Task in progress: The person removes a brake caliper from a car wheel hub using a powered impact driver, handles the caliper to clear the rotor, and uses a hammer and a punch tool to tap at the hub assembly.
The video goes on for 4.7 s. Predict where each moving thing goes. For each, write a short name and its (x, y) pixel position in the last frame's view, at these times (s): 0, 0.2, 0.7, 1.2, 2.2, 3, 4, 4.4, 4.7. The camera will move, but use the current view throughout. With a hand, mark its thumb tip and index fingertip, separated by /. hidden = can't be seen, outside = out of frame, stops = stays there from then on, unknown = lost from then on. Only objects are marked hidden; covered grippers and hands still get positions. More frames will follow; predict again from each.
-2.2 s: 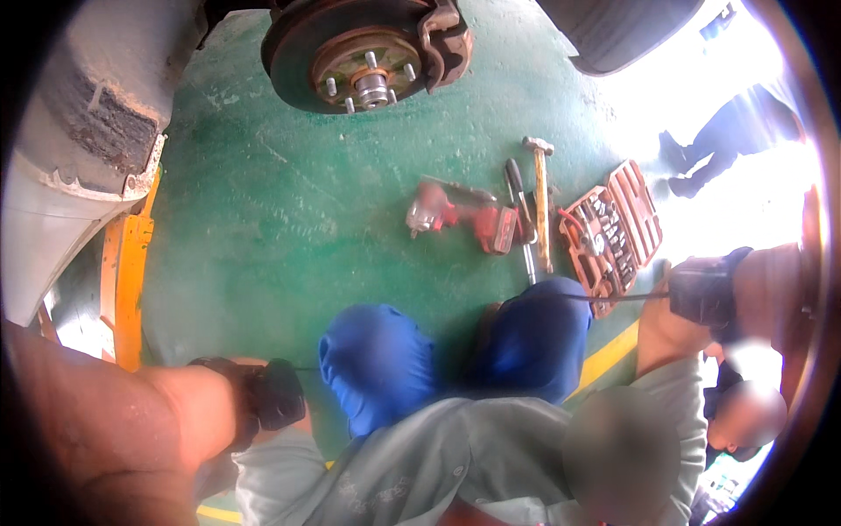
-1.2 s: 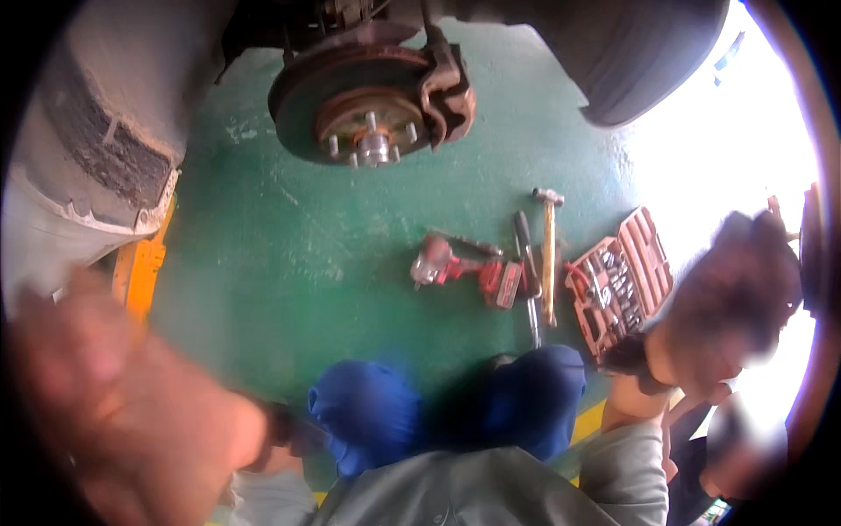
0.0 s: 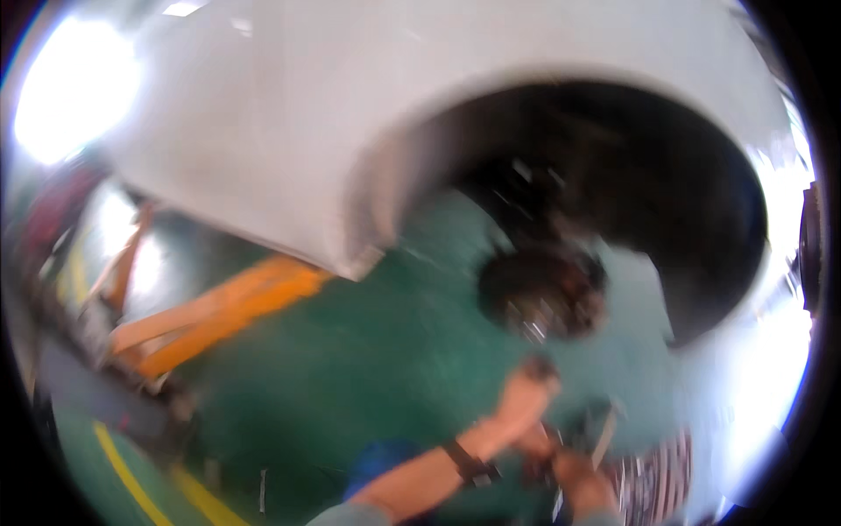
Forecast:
red cordless impact wrench: (539, 450) (515, 417) (535, 393) (529, 386) (515, 364) stops
left hand: (547, 378)/(546, 366) (514, 364)/(511, 352) (524, 376)/(526, 370) (532, 389)/(529, 365) (513, 372)/(501, 353) (510, 366)/(507, 346) (510, 369)/(503, 351) stops
right hand: (507, 411)/(508, 399) (503, 428)/(503, 413) (503, 411)/(515, 389) (498, 393)/(513, 376) (488, 391)/(511, 368) (482, 387)/(492, 375) (479, 389)/(486, 380) (482, 386)/(492, 375) (487, 385)/(489, 376)

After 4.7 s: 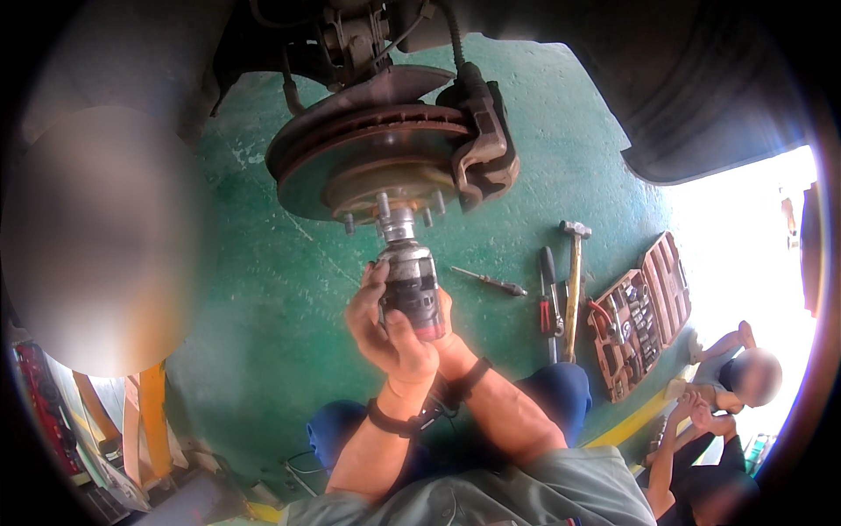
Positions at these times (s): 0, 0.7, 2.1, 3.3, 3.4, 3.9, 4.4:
left hand: (399, 312)/(379, 280) (400, 308)/(378, 279) (403, 321)/(384, 302) stops

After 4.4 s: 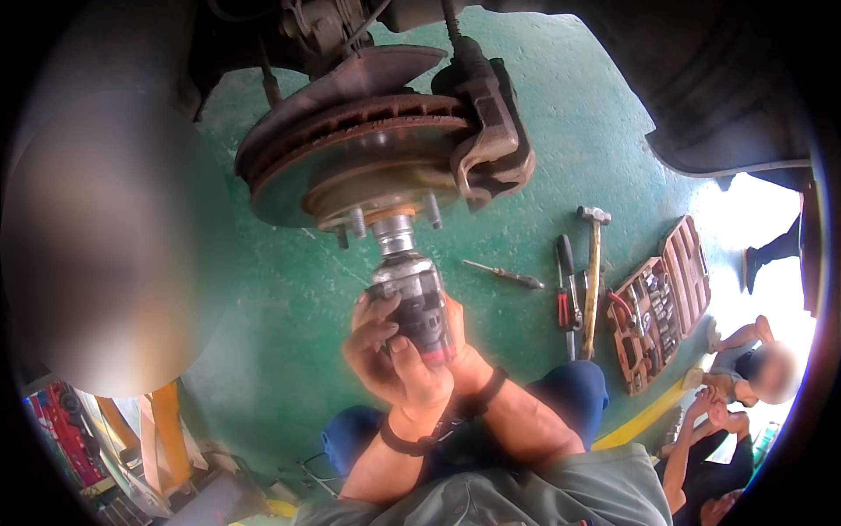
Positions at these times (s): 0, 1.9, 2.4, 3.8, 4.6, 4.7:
red cordless impact wrench: (413, 310) hidden (482, 352) stops
black-handled screwdriver: (506, 275) (506, 275) (493, 266) (398, 294) (409, 283) (416, 286)
chrome socket: (393, 235) (412, 318) (415, 327) stops
left hand: (403, 339)/(387, 323) (459, 351)/(434, 338) (464, 369)/(435, 349) (434, 326)/(383, 302) (454, 307)/(402, 286) (454, 306)/(403, 282)
right hand: (399, 309)/(402, 286) (461, 346)/(461, 334) (508, 282)/(510, 261) (402, 304)/(405, 288) (425, 285)/(412, 276) (420, 299)/(412, 283)

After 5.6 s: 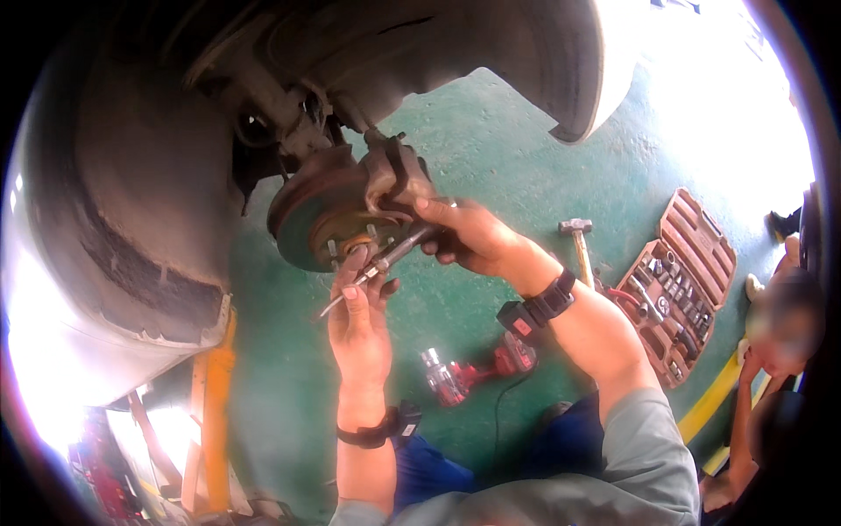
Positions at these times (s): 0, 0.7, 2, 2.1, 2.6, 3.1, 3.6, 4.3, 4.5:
black-handled screwdriver: (394, 254) (518, 147) (509, 144) (509, 143) (503, 146) (504, 148) (506, 139) (468, 151) (461, 151)
brake rotor and caliper assembly: (348, 208) (352, 207) (342, 212) (341, 211) (335, 218) (328, 223) (345, 213) (357, 207) (359, 205)
left hand: (350, 287)/(358, 250) (295, 148)/(280, 146) (272, 154)/(265, 152) (275, 154)/(265, 153) (269, 163)/(257, 157) (255, 184)/(241, 166) (278, 158)/(262, 162) (309, 151)/(285, 147) (309, 149)/(286, 145)
right hand: (424, 194)/(415, 212) (508, 140)/(509, 149) (495, 139)/(498, 140) (495, 140)/(498, 139) (493, 148)/(495, 144) (491, 147)/(495, 143) (493, 136)/(491, 135) (478, 135)/(477, 139) (474, 131)/(474, 135)

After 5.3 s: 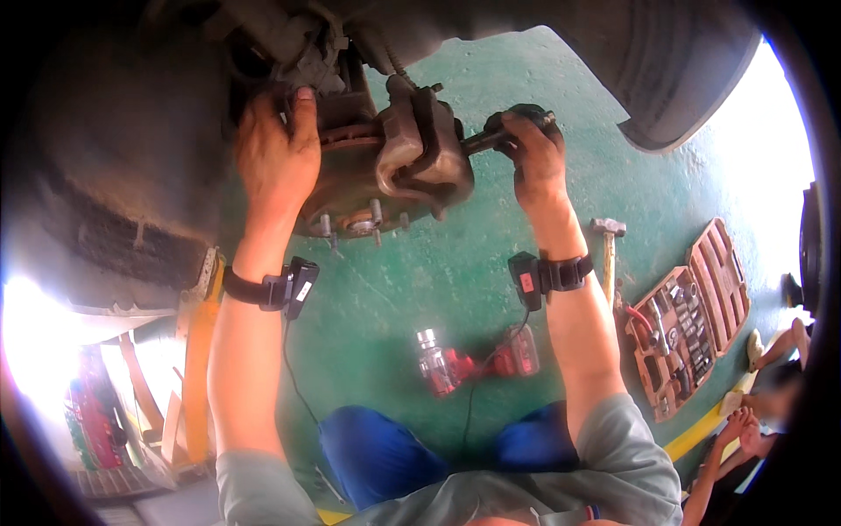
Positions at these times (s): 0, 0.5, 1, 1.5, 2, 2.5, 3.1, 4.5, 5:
red cordless impact wrench: (476, 364) (476, 364) (476, 364) (476, 364) (475, 358) (427, 333) (393, 296) stops
chrome socket: (426, 338) (426, 338) (426, 338) (426, 338) (433, 333) (410, 276) (381, 225) stops
left hand: (309, 93)/(282, 90) (330, 83)/(286, 81) (306, 88)/(272, 92) (283, 198)/(286, 182) (356, 290)/(362, 279) (353, 269)/(366, 266) (381, 256)/(395, 237) (352, 308)/(353, 269) (349, 310)/(352, 271)
right hand: (512, 115)/(505, 113) (513, 112)/(510, 111) (525, 125)/(520, 121) (496, 236)/(502, 227) (478, 367)/(472, 337) (447, 349)/(454, 310) (405, 306)/(414, 278) (386, 334)/(395, 299) (385, 329)/(393, 296)

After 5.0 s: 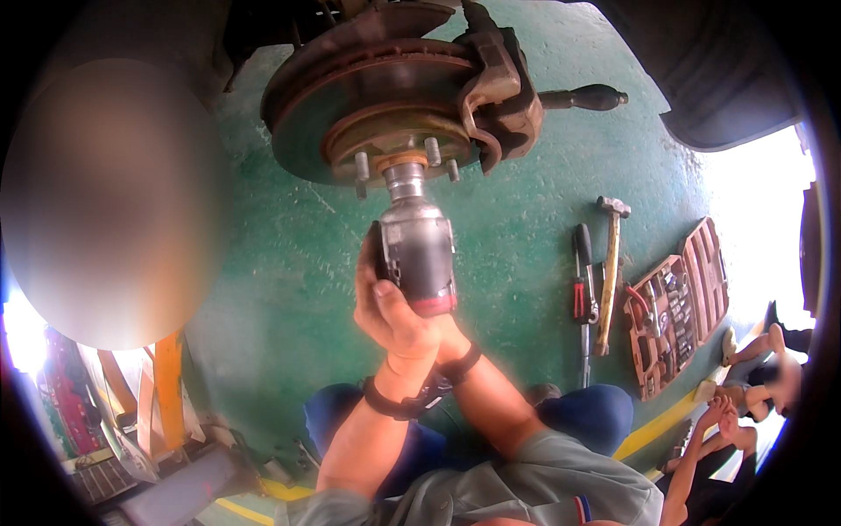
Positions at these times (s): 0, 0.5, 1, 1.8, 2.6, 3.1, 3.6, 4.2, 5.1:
red cordless impact wrench: (418, 258) (417, 258) (419, 258) (420, 257) (427, 272) (435, 280) (481, 293) (611, 320) (609, 301)
chrome socket: (405, 181) (403, 182) (405, 181) (406, 180) (411, 193) (408, 204) (469, 241) (632, 289) hidden
left hand: (382, 279)/(375, 229) (389, 275)/(377, 227) (411, 266)/(382, 239) (383, 279)/(380, 228) (376, 224)/(393, 188) (399, 181)/(428, 189) (479, 234)/(478, 242) (500, 267)/(484, 258) (464, 284)/(443, 258)
right hand: (388, 296)/(398, 259) (389, 300)/(397, 264) (391, 316)/(398, 283) (391, 326)/(397, 296) (383, 262)/(398, 230) (412, 272)/(425, 239) (475, 284)/(502, 260) (612, 317)/(629, 314) (619, 262)/(620, 263)

